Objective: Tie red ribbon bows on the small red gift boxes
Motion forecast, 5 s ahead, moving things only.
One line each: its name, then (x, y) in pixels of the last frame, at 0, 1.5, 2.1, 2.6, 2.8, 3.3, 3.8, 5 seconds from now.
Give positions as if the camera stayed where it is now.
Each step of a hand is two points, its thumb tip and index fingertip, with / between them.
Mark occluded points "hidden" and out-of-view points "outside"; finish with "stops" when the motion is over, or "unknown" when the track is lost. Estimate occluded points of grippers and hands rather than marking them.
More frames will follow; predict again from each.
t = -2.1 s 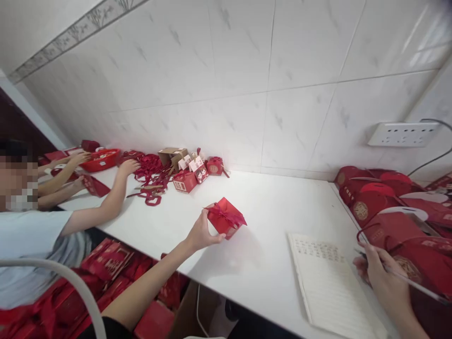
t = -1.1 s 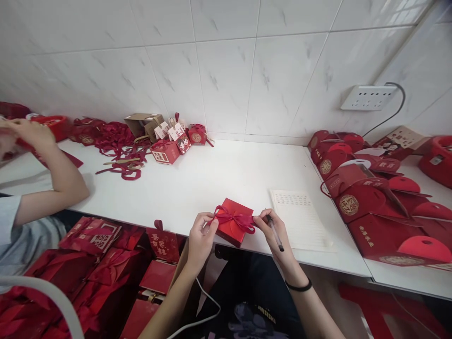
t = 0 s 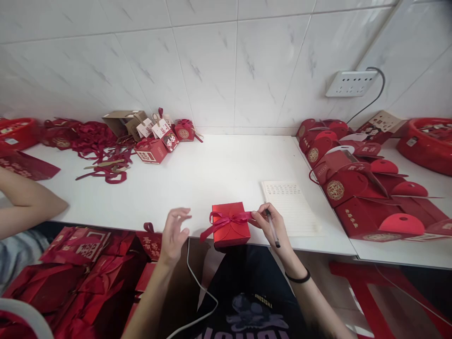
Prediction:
small red gift box with ribbon bow: (230, 225) (248, 228) (275, 234) (275, 231) (276, 231) (284, 232) (286, 229) (288, 230)
clear pen with black grip: (273, 229) (286, 274) (332, 301) (358, 265) (333, 232) (323, 197) stops
left hand: (198, 225)/(197, 221) (250, 213)/(247, 218) (277, 218)/(273, 222) (274, 217)/(270, 222) (274, 217)/(270, 222) (279, 218)/(277, 221) (282, 220)/(281, 221) (288, 222)/(288, 223)
right hand: (252, 209)/(258, 214) (269, 237)/(279, 243) (301, 251)/(312, 259) (329, 233)/(328, 232) (320, 217)/(314, 214) (302, 213)/(298, 224) (302, 213)/(299, 219) (305, 215)/(302, 210)

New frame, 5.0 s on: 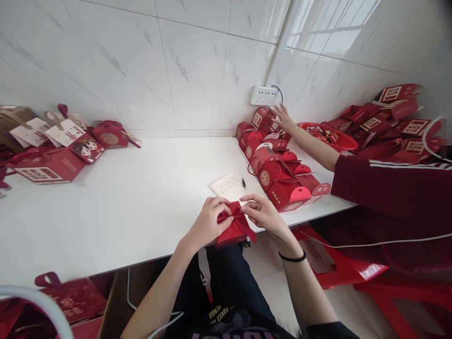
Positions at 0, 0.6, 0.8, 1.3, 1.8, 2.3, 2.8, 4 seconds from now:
left hand: (232, 217)/(232, 218) (233, 217)/(232, 218) (231, 217)/(230, 219) (231, 212)/(234, 215) (219, 210)/(227, 214) (236, 219)/(235, 222) (237, 220)/(236, 222) (227, 219)/(231, 218)
right hand: (241, 208)/(241, 203) (250, 217)/(256, 227) (248, 227)/(258, 241) (260, 228)/(263, 227) (224, 239)/(220, 241) (230, 243)/(225, 247) (256, 213)/(255, 219) (244, 211)/(245, 216)

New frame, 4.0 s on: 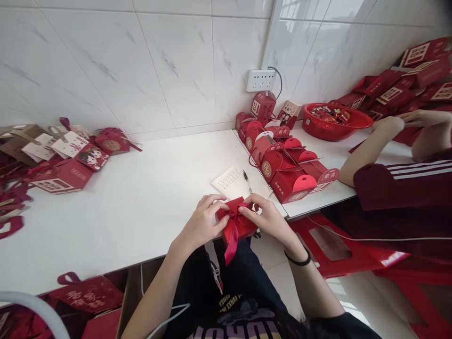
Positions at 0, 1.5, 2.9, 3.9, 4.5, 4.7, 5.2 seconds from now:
left hand: (225, 216)/(229, 214) (225, 209)/(228, 209) (221, 202)/(227, 203) (238, 214)/(235, 214) (226, 213)/(229, 211) stops
right hand: (241, 206)/(244, 211) (244, 204)/(248, 213) (249, 213)/(251, 218) (259, 208)/(259, 212) (247, 208)/(247, 212) (248, 207)/(247, 210) (249, 209)/(247, 207)

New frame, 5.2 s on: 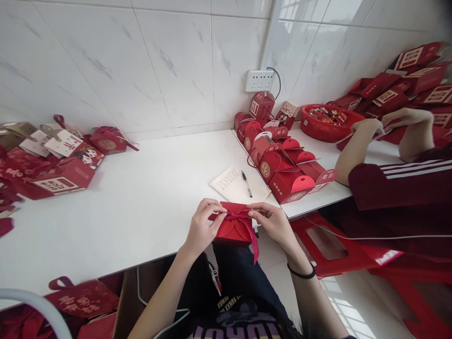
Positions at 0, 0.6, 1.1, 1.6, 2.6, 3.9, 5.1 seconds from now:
small red gift box with ribbon bow: (234, 223) (237, 224) (238, 225) (240, 221) (239, 223) (242, 226) (245, 224)
left hand: (224, 213)/(226, 212) (223, 213)/(224, 211) (224, 213)/(227, 207) (239, 217)/(236, 218) (241, 218)/(240, 217) (234, 210)/(233, 215) (237, 215)/(235, 206)
right hand: (248, 210)/(246, 208) (251, 207)/(252, 207) (254, 209)/(255, 209) (222, 238)/(217, 239) (249, 239)/(246, 231) (249, 214)/(250, 220) (264, 221)/(264, 229)

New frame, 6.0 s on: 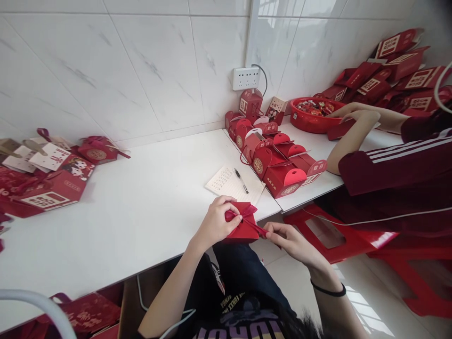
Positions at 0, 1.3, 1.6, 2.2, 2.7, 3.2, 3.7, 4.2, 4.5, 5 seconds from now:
left hand: (240, 216)/(239, 217) (240, 213)/(242, 214) (242, 215)/(242, 215) (240, 214)/(238, 207) (229, 211)/(225, 218) (226, 208)/(224, 221) (230, 207)/(226, 218) (226, 210)/(226, 221) (227, 210)/(227, 220) (224, 222)/(222, 226)
right hand: (265, 229)/(273, 239) (227, 231)/(220, 233) (225, 237)/(219, 240) (252, 207)/(254, 206) (251, 207)/(255, 218) (251, 205)/(256, 217) (255, 206)/(258, 214) (257, 205)/(259, 215) (258, 206)/(258, 212) (244, 240)/(246, 200)

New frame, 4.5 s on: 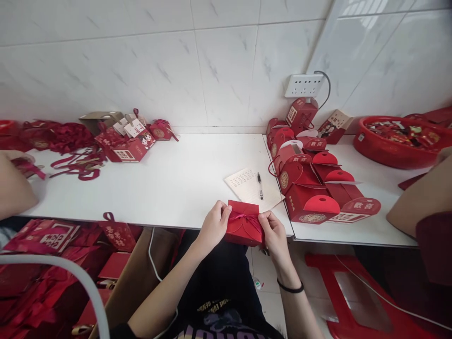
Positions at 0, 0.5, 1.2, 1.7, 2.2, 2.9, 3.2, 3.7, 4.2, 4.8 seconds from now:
small red gift box with ribbon bow: (244, 223) (235, 222) (123, 236) (114, 235) (143, 233) (144, 268) (155, 251) (149, 245) (150, 245) (154, 241)
left hand: (230, 205)/(227, 215) (221, 213)/(218, 216) (116, 257)/(107, 267) (101, 253)/(82, 255) (112, 231)/(117, 214) (134, 244)/(126, 255) (129, 240)/(132, 242) (131, 235)/(135, 231) (133, 244)/(136, 236) (135, 247)/(135, 227)
right hand: (261, 215)/(262, 222) (234, 238)/(251, 204) (132, 257)/(146, 214) (134, 252)/(136, 212) (148, 256)/(153, 212) (148, 295)/(164, 230) (162, 277)/(174, 220) (158, 269)/(167, 217) (158, 267)/(168, 217) (162, 264)/(170, 215)

